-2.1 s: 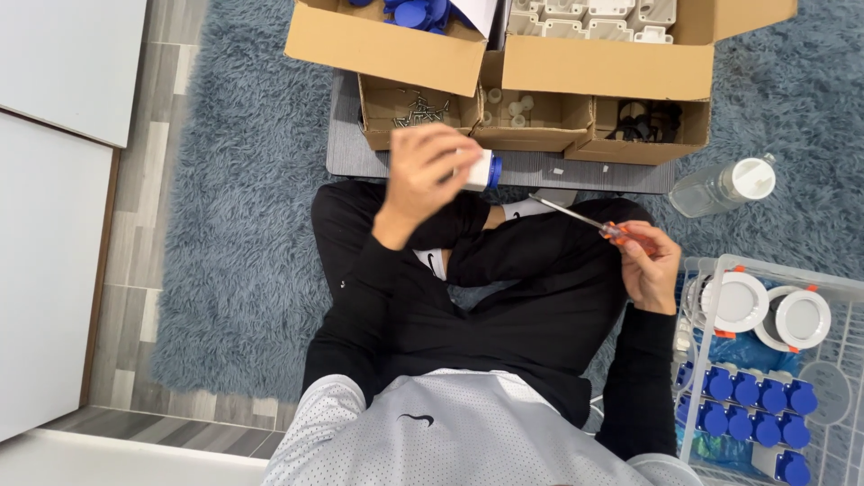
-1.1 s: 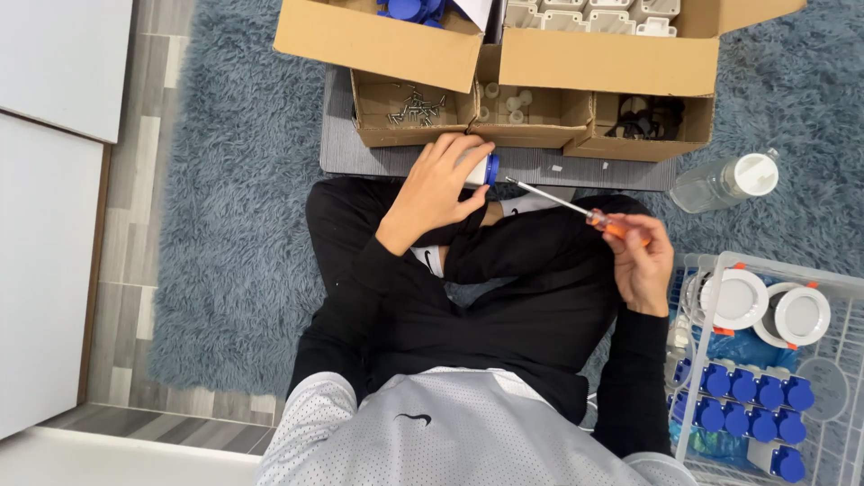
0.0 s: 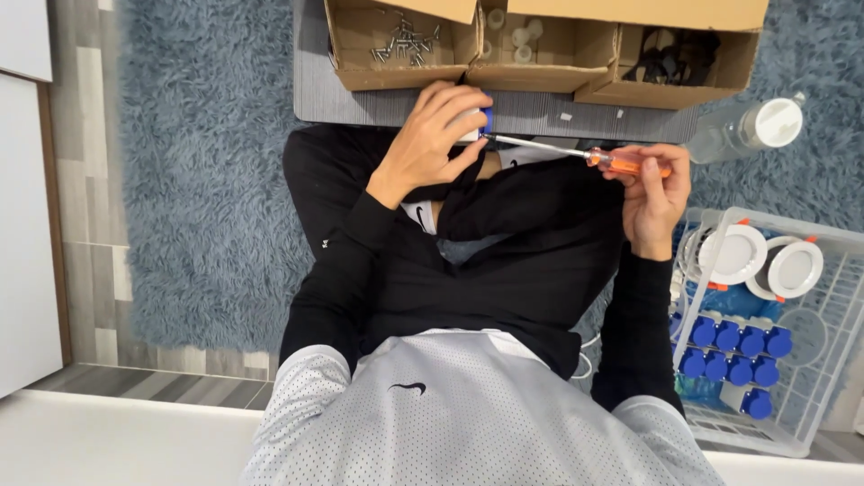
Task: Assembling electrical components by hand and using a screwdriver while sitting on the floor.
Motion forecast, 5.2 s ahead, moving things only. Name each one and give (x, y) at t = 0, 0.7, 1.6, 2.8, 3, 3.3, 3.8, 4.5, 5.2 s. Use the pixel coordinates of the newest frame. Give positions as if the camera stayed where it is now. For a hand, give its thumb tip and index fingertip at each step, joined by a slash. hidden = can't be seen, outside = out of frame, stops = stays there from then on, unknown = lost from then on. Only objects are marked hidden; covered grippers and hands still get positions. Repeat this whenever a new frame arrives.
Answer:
orange-handled screwdriver: (581, 154) (575, 155) (562, 159) (574, 167) (577, 174) (544, 194) (536, 185) (503, 162) (498, 173)
white square socket base: (467, 126) (464, 119) (463, 114) (459, 117) (459, 117) (459, 117) (459, 117) (455, 102) (480, 123)
left hand: (484, 140)/(485, 124) (484, 140)/(490, 125) (476, 141)/(487, 128) (490, 133)/(509, 127) (476, 132)/(489, 128) (427, 90)/(431, 87) (381, 55)/(367, 59) (465, 136)/(491, 117) (478, 149)/(499, 111)
right hand: (651, 162)/(651, 153) (624, 166)/(628, 152) (620, 159)/(609, 149) (631, 182)/(615, 167) (633, 186)/(616, 173) (583, 198)/(574, 188) (565, 192)/(561, 182) (510, 183)/(505, 169) (500, 192)/(497, 179)

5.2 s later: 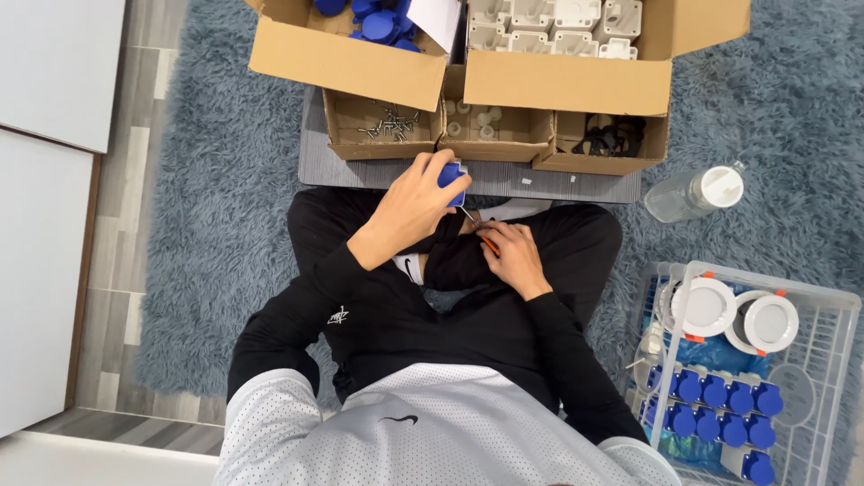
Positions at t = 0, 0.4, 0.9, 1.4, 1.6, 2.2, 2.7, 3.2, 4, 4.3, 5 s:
orange-handled screwdriver: (479, 229) (479, 231) (467, 228) (467, 228) (467, 228) (467, 228) (471, 219) (478, 261) (465, 284) (465, 286) (476, 286)
blue flip-lid socket with black back: (452, 180) (445, 175) (436, 244) (428, 258) (391, 248) (373, 247) (375, 249) (362, 244) (365, 255) (367, 254) (379, 251)
black rubber gasket: hidden hidden hidden (465, 262) (554, 212) hidden hidden hidden hidden hidden hidden
left hand: (453, 208)/(467, 176) (455, 203)/(468, 169) (460, 264)/(454, 240) (458, 280)/(440, 259) (431, 273)/(406, 249) (397, 266)/(383, 238) (373, 247)/(393, 232) (376, 243)/(383, 230) (396, 245)/(396, 244) (398, 242)/(398, 246) (411, 240)/(406, 245)
right hand: (481, 245)/(478, 234) (480, 247)/(479, 236) (482, 241)/(478, 228) (480, 242)/(471, 238) (569, 201)/(557, 202) (599, 189)/(587, 171) (469, 243)/(474, 225) (500, 281)/(497, 260) (485, 300)/(485, 284) (487, 300)/(485, 290) (493, 306)/(494, 289)

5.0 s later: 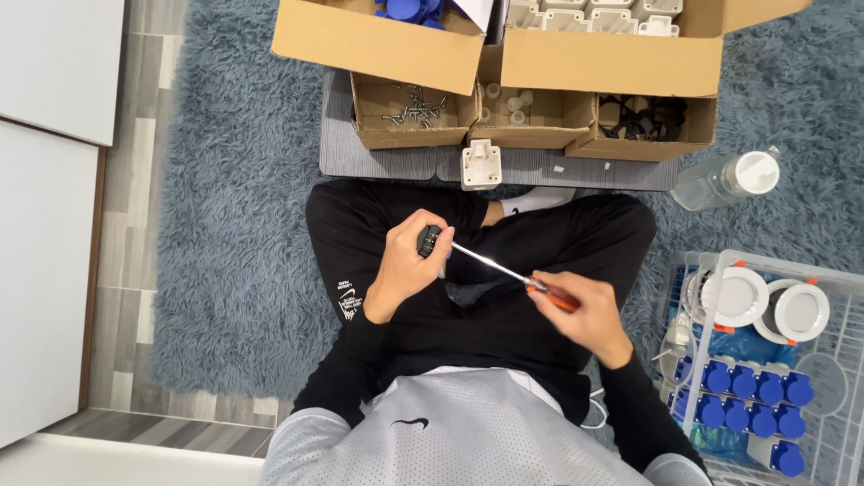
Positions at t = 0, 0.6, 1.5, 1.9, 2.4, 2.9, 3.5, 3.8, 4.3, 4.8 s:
orange-handled screwdriver: (517, 277) (503, 278) (491, 277) (490, 278) (492, 279) (486, 275) (477, 282) (474, 278) (477, 286) (480, 284)
blue flip-lid socket with black back: (431, 242) (425, 235) (411, 233) (412, 234) (419, 233) (414, 232) (406, 232) (402, 232) (404, 234) (410, 234)
left hand: (451, 230)/(446, 235) (448, 221)/(443, 231) (433, 217)/(428, 229) (435, 216)/(430, 226) (442, 219)/(436, 228) (435, 217)/(431, 228) (427, 214)/(422, 227) (423, 214)/(420, 227) (424, 215)/(420, 227) (430, 216)/(425, 228)
right hand: (533, 297)/(534, 279) (517, 297)/(518, 281) (502, 293)/(505, 277) (500, 297)/(503, 281) (507, 295)/(512, 279) (501, 294)/(501, 276) (491, 301)/(488, 284) (491, 298)/(491, 278) (493, 306)/(492, 289) (497, 303)/(496, 286)

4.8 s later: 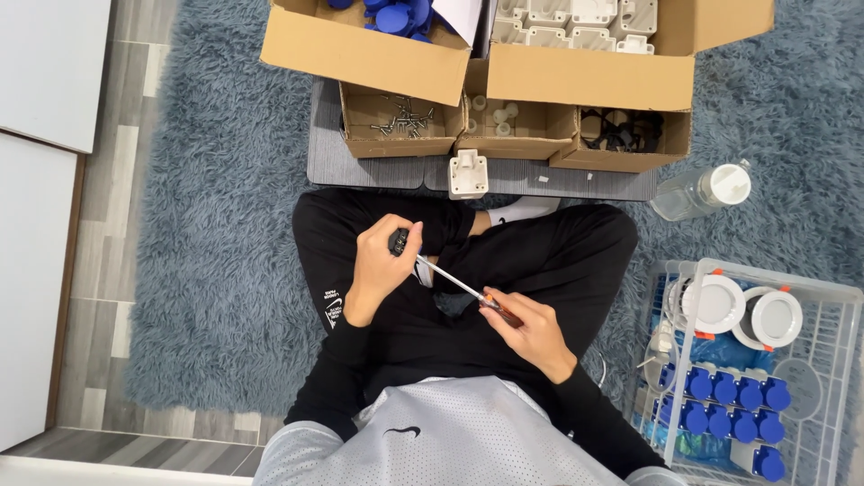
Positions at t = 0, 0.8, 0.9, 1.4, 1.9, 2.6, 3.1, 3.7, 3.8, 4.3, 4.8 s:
orange-handled screwdriver: (470, 290) (470, 296) (470, 296) (459, 305) (460, 306) (459, 309) (457, 301) (472, 240) (472, 235) stops
blue flip-lid socket with black back: (400, 242) (405, 244) (405, 245) (401, 244) (401, 244) (399, 244) (396, 242) (404, 242) (412, 242) (429, 254) (458, 273)
left hand: (419, 224)/(415, 236) (424, 227)/(421, 241) (426, 228)/(421, 243) (421, 225)/(416, 242) (419, 224)/(416, 241) (415, 222)/(412, 241) (414, 223)/(411, 239) (432, 250)/(414, 223) (441, 256)/(423, 222) (437, 246)/(446, 240) (451, 252)/(475, 265)
right hand: (486, 310)/(485, 293) (493, 310)/(481, 304) (490, 314)/(480, 304) (482, 315)/(463, 322) (478, 316)/(463, 317) (477, 315)/(457, 323) (478, 311)/(462, 317) (480, 263)/(482, 240) (475, 258)/(478, 235) (463, 258)/(469, 231) (446, 298)/(459, 252)

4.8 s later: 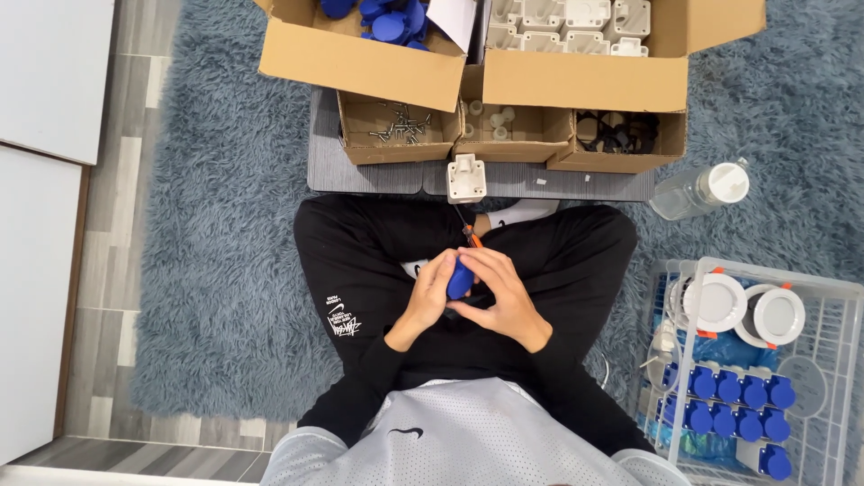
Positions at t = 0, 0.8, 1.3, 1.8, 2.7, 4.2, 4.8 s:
blue flip-lid socket with black back: (459, 277) (464, 296) (474, 306) (470, 316) (474, 318) (468, 321) (477, 315)
left hand: (452, 255)/(476, 268) (458, 268)/(476, 295) (463, 284)/(474, 315) (459, 280)/(481, 297) (466, 294)/(476, 323) (461, 283)/(478, 307) (468, 295)/(485, 321)
right hand: (447, 302)/(459, 256) (497, 306)/(475, 281) (514, 287)/(489, 286) (459, 341)/(469, 289) (500, 323)/(487, 292) (455, 343)/(471, 295) (521, 318)/(486, 300)

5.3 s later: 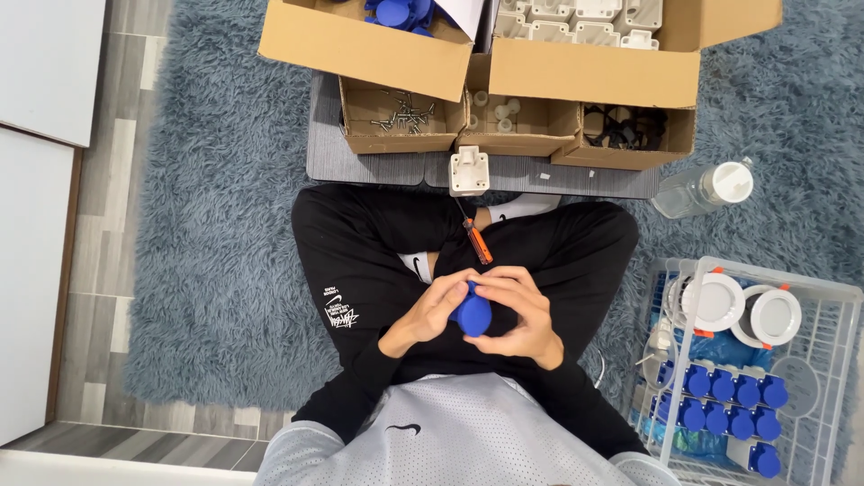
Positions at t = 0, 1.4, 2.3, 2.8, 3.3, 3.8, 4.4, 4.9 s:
blue flip-lid socket with black back: (473, 312) (472, 300) (478, 297) (466, 297) (474, 276) (476, 273) stops
left hand: (462, 280)/(481, 300) (463, 270)/(488, 301) (467, 276)/(490, 308) (464, 265)/(487, 294) (482, 295)/(478, 256) (487, 299)/(484, 245) (478, 287)/(479, 248) (474, 276)/(476, 248)
right hand: (461, 337)/(475, 288) (493, 321)/(476, 280) (520, 268)/(487, 281) (451, 317)/(471, 272) (487, 290)/(489, 255) (487, 279)/(486, 255) stops

